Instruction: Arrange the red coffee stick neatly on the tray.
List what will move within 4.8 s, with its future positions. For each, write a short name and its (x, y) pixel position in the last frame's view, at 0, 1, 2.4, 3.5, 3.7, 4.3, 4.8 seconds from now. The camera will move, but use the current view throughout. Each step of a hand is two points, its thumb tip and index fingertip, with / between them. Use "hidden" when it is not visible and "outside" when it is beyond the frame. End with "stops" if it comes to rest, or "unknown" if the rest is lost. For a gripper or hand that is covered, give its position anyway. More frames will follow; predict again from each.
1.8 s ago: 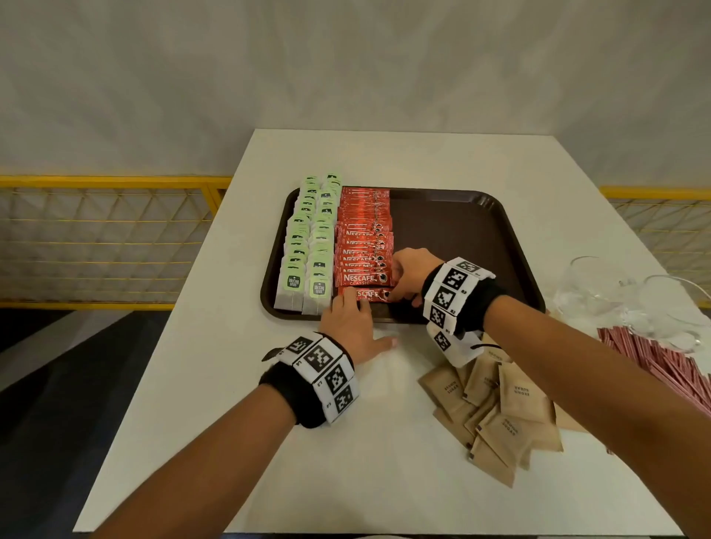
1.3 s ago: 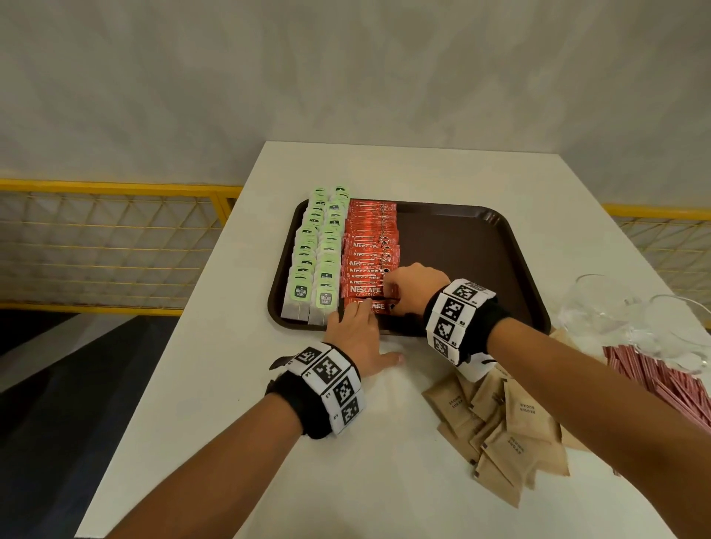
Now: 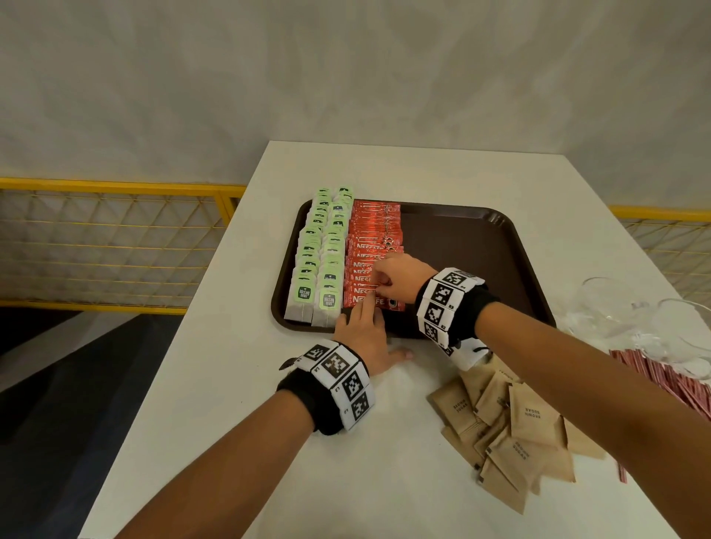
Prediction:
left hand: (411, 347)/(378, 301) (308, 258)/(276, 238) (290, 235)/(285, 242) (296, 193)/(293, 214) (293, 184)/(295, 211) (297, 177)/(301, 205) (308, 172)/(312, 204)
right hand: (375, 284)/(373, 279) (399, 248)/(395, 239) (382, 213)/(400, 205) (405, 200)/(414, 214) (403, 192)/(408, 208) (394, 192)/(399, 209) (392, 187)/(394, 207)

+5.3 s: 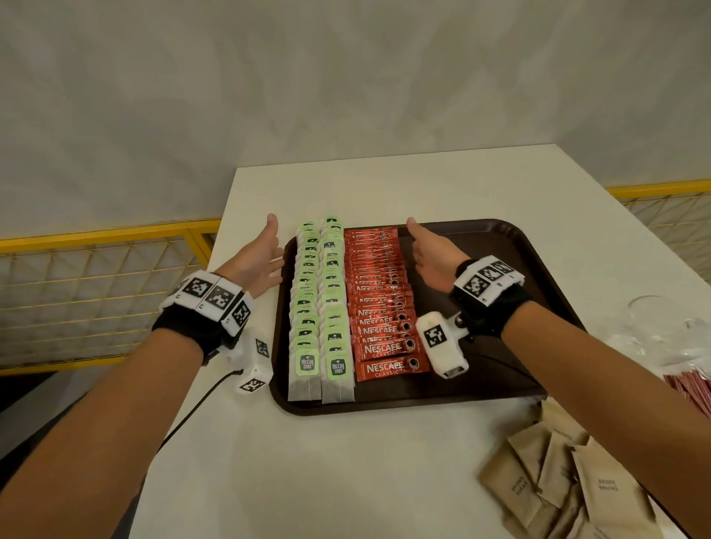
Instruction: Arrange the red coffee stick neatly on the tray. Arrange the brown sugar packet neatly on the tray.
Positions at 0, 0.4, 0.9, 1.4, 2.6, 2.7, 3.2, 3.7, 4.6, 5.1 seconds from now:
red Nescafe coffee stick: (390, 367) (390, 367) (390, 367) (386, 382) (379, 356) (380, 357) (388, 359) stops
bunch of brown sugar packets: (559, 472) (559, 472) (559, 472) (559, 472) (559, 472) (559, 472) (559, 472) (559, 472) (559, 472) (525, 462)
left hand: (275, 212)/(273, 240) (274, 267)/(273, 289) (264, 276)/(266, 298) (265, 297)/(267, 310) (287, 325)/(295, 330) (287, 325)/(296, 328) (286, 325)/(290, 329) (289, 324)/(293, 328) (564, 494)/(519, 420) (609, 534)/(501, 439)
right hand: (406, 218)/(414, 233) (413, 271)/(421, 275) (408, 295)/(406, 280) (387, 377)/(387, 366) (373, 359)/(368, 325) (373, 360)/(368, 326) (402, 331)/(407, 312) (421, 335)/(415, 322) (632, 428)/(614, 407) (626, 537)/(594, 471)

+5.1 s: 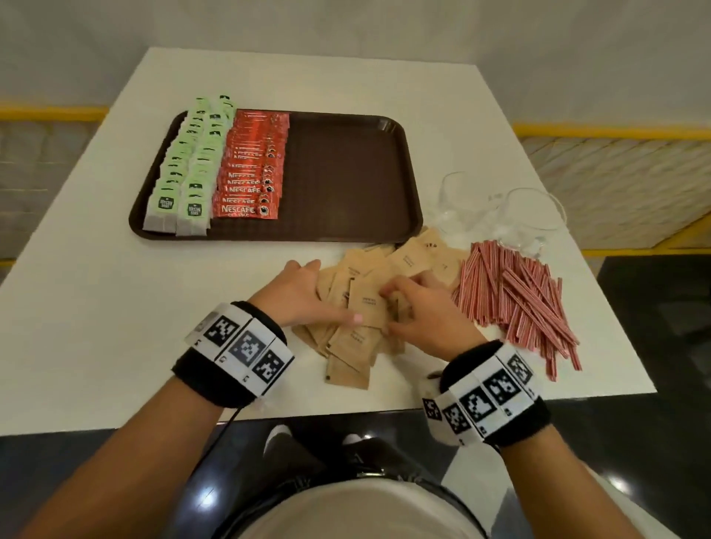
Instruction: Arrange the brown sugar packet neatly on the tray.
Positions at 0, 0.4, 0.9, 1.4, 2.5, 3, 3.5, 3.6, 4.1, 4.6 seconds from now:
bunch of brown sugar packets: (355, 306) (358, 303) (337, 275) (309, 265) (216, 214) (219, 210) (186, 195) (182, 199) (199, 211) (192, 256)
brown sugar packet: hidden hidden hidden hidden (239, 294) (241, 318) stops
left hand: (363, 318)/(322, 272) (363, 308)/(326, 273) (342, 281)/(330, 256) (310, 276)/(309, 250) (236, 225)/(248, 202) (232, 240)/(246, 215) (219, 204)/(243, 190) (210, 202)/(237, 189) (239, 223)/(234, 181) (240, 229)/(256, 218)
right hand: (382, 327)/(379, 290) (383, 317)/(369, 292) (376, 304)/(373, 281) (338, 350)/(346, 291) (229, 212)/(261, 168) (242, 209)/(280, 175) (196, 198)/(213, 175) (205, 199)/(210, 176) (189, 193)/(224, 174) (177, 196)/(186, 205)

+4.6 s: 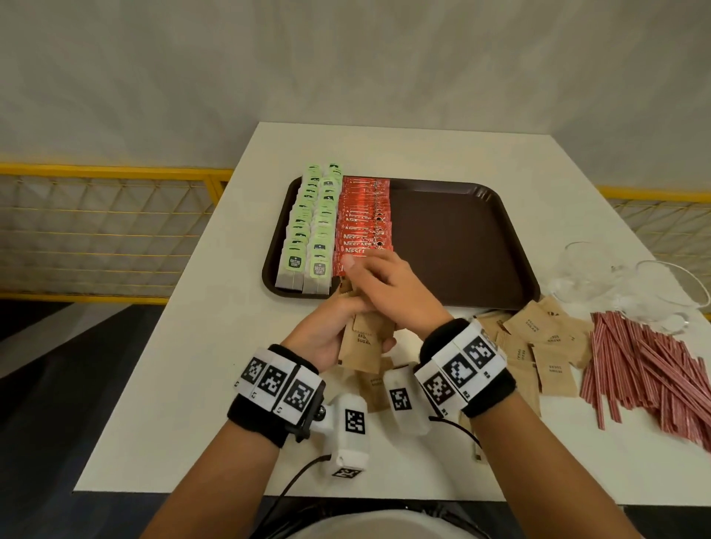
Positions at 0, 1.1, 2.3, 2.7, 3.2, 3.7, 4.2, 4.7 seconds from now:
bunch of brown sugar packets: (362, 322) (361, 280) (355, 295) (359, 288) (361, 290) (368, 292) (372, 301) (380, 284)
left hand: (394, 296)/(402, 285) (348, 258)/(375, 251) (337, 241)/(384, 255) (346, 250)/(385, 254) (347, 258)/(377, 253) (358, 250)/(383, 249) (348, 249)/(374, 246) (401, 294)/(406, 264)
right hand: (341, 264)/(338, 270) (331, 306)/(343, 249) (342, 334)/(339, 265) (337, 319)/(344, 264) (339, 318)/(339, 259) (360, 328)/(339, 245) (376, 342)/(343, 251) (376, 305)/(365, 217)

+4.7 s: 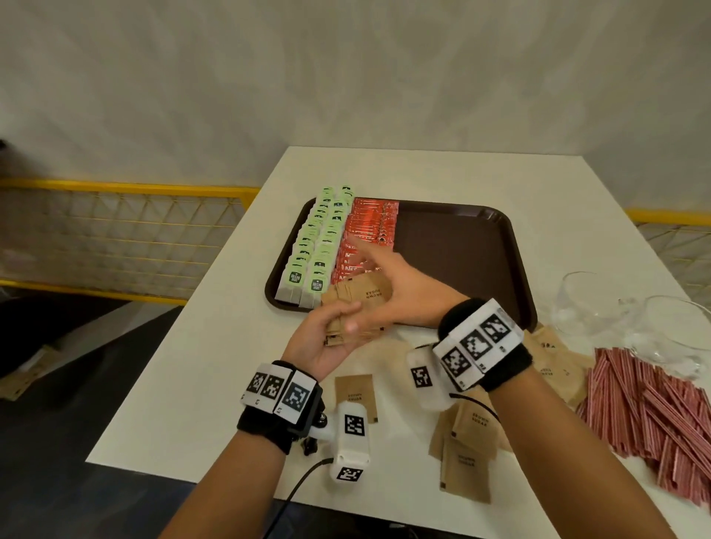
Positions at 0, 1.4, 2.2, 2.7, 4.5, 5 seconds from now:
bunch of brown sugar packets: (353, 303) (328, 287) (338, 286) (340, 280) hidden (304, 283)
brown sugar packet: hidden (374, 270) (366, 261) (386, 259) hidden (434, 207)
brown sugar packet: hidden (345, 276) (357, 273) (364, 271) (407, 203) (407, 203)
left hand: (369, 314)/(379, 286) (344, 275)/(346, 249) (363, 275)/(359, 256) (364, 275)/(357, 253) unknown
right hand: (347, 322)/(348, 239) (385, 282)/(384, 263) (364, 276)/(358, 265) (374, 271)/(371, 255) unknown

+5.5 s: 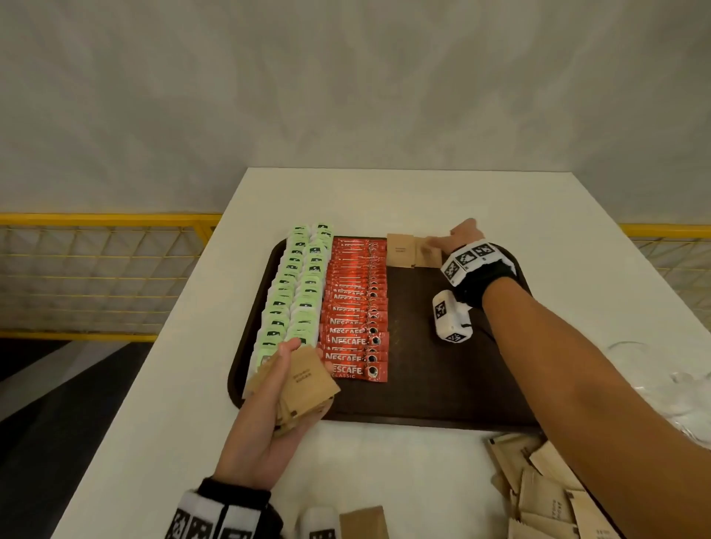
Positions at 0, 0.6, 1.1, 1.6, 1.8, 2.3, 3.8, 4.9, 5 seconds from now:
bunch of brown sugar packets: (293, 387) (313, 384) (308, 394) (316, 398) (302, 401) (263, 407) (262, 402) (286, 404) (285, 401)
brown sugar packet: (428, 251) (432, 269) (432, 269) (432, 269) (432, 269) hidden hidden hidden hidden
brown sugar packet: (311, 378) (333, 361) (415, 324) (380, 367) (419, 288) (415, 254) (430, 256) stops
brown sugar packet: hidden hidden (335, 370) (343, 372) (390, 290) (395, 256) stops
left hand: (286, 347)/(306, 334) (320, 366)/(333, 336) (333, 384)/(327, 334) (352, 389)/(348, 343) (336, 377)/(331, 338) (290, 380)/(284, 344) (287, 378)/(284, 343) (290, 358)/(302, 345) (287, 354)/(300, 344)
right hand: (423, 241)/(458, 232) (339, 361)/(346, 347) (413, 337)/(391, 306) (367, 382)/(352, 357) (409, 299)/(405, 285) (404, 261)/(416, 257) (423, 261)/(443, 262) (425, 276)/(449, 255) (427, 272)/(448, 252)

